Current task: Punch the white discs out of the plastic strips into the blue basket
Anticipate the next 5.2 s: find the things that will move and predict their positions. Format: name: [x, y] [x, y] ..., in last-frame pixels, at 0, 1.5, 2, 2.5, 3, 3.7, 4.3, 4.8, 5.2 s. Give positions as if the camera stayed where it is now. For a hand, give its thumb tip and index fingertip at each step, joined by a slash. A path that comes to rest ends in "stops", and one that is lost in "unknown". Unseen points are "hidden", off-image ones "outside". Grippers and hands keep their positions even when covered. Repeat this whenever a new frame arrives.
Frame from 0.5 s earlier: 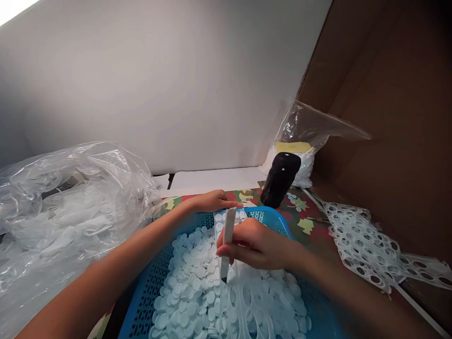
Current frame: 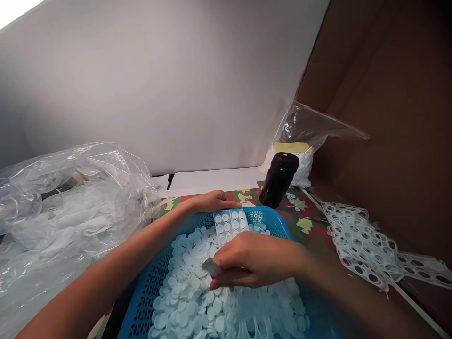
white flat stick tool with dark blade tip: [214, 269] [236, 232] [235, 240] [215, 266] [209, 265] [234, 235] [208, 274] [240, 227] [233, 236]
white plastic strip with discs and holes: [242, 292] [239, 283] [238, 286] [242, 297] [246, 300] [239, 285] [247, 303] [239, 283] [240, 286]
left hand: [240, 208]/[221, 207] [241, 207]/[232, 210] stops
right hand: [221, 293]/[232, 287] [230, 239]/[227, 249] [226, 256]/[228, 262] [216, 283]/[226, 278] [217, 279]/[230, 279] [227, 246]/[229, 255] [219, 288]/[233, 285] [236, 230]/[238, 246] [228, 248]/[233, 257]

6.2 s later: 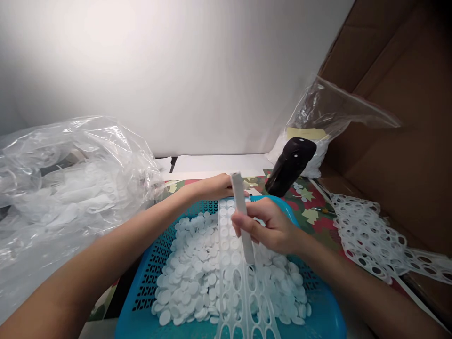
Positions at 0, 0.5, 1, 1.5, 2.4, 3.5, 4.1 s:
white flat stick tool with dark blade tip: [243, 220] [243, 218] [217, 257] [267, 193] [276, 235] stops
white plastic strip with discs and holes: [242, 267] [242, 267] [246, 280] [245, 279] [241, 277] [246, 269] [244, 276]
right hand: [236, 222]/[241, 239] [237, 219]/[243, 235] [231, 269]/[248, 265] [261, 191]/[259, 211] [247, 266]/[249, 263] [247, 233]/[253, 242] [243, 253]/[248, 262]

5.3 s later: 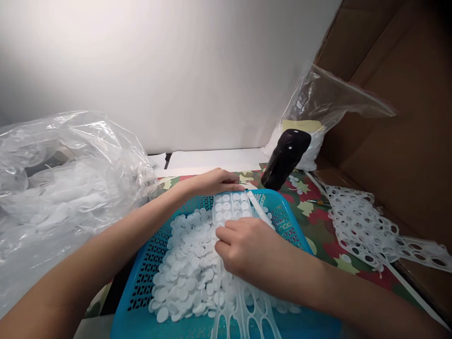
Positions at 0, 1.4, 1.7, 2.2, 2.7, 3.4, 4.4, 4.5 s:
white plastic strip with discs and holes: [238, 279] [238, 260] [239, 260] [239, 260] [241, 259] [243, 255] [242, 254] [240, 253]
left hand: [244, 190]/[228, 190] [239, 188]/[231, 192] [241, 183]/[231, 192] [240, 202]/[235, 190] [242, 190]/[233, 194] [238, 179]/[231, 185] [242, 179]/[228, 187] [242, 180]/[228, 186]
right hand: [232, 247]/[234, 259] [240, 193]/[242, 193] [241, 192]/[241, 192] [241, 193]/[241, 192] [241, 184]/[243, 185] [242, 178]/[245, 180] stops

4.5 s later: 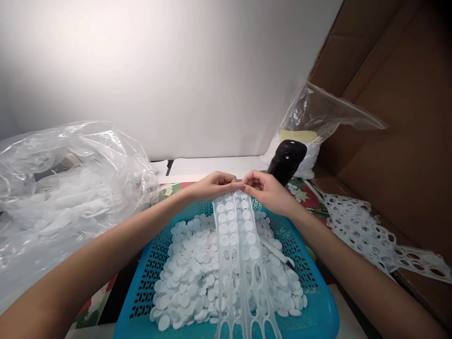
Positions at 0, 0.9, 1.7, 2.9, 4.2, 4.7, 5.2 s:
right hand: [241, 188]/[243, 188] [253, 253]/[252, 249] [265, 205]/[272, 213] [261, 248]/[264, 251] [261, 250]/[263, 258] [266, 221]/[276, 228] [273, 232]/[274, 237]

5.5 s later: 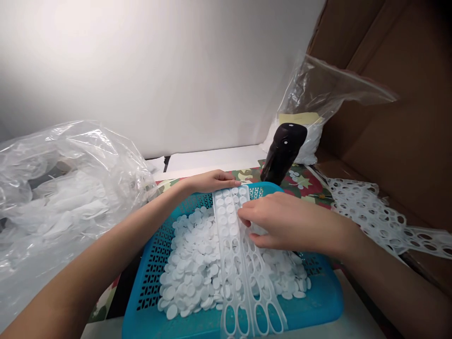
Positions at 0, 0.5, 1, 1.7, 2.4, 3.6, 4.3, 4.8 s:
white plastic strip with discs and holes: [242, 252] [241, 254] [242, 252] [238, 247] [239, 245] stops
right hand: [256, 232]/[261, 232] [243, 228]/[245, 232] [251, 192]/[257, 195] [246, 194]/[239, 188] [247, 196]/[241, 197] [247, 195]/[246, 193] [264, 176]/[265, 178] [248, 198]/[242, 197]

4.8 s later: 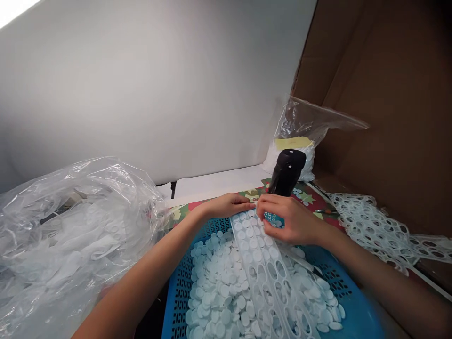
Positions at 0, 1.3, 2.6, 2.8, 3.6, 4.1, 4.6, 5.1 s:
right hand: [266, 219]/[261, 220] [258, 207]/[258, 211] [259, 207]/[258, 211] [259, 201]/[258, 204] [251, 218]/[247, 217] [253, 212]/[247, 215] [256, 201]/[255, 207] [263, 204]/[265, 208]

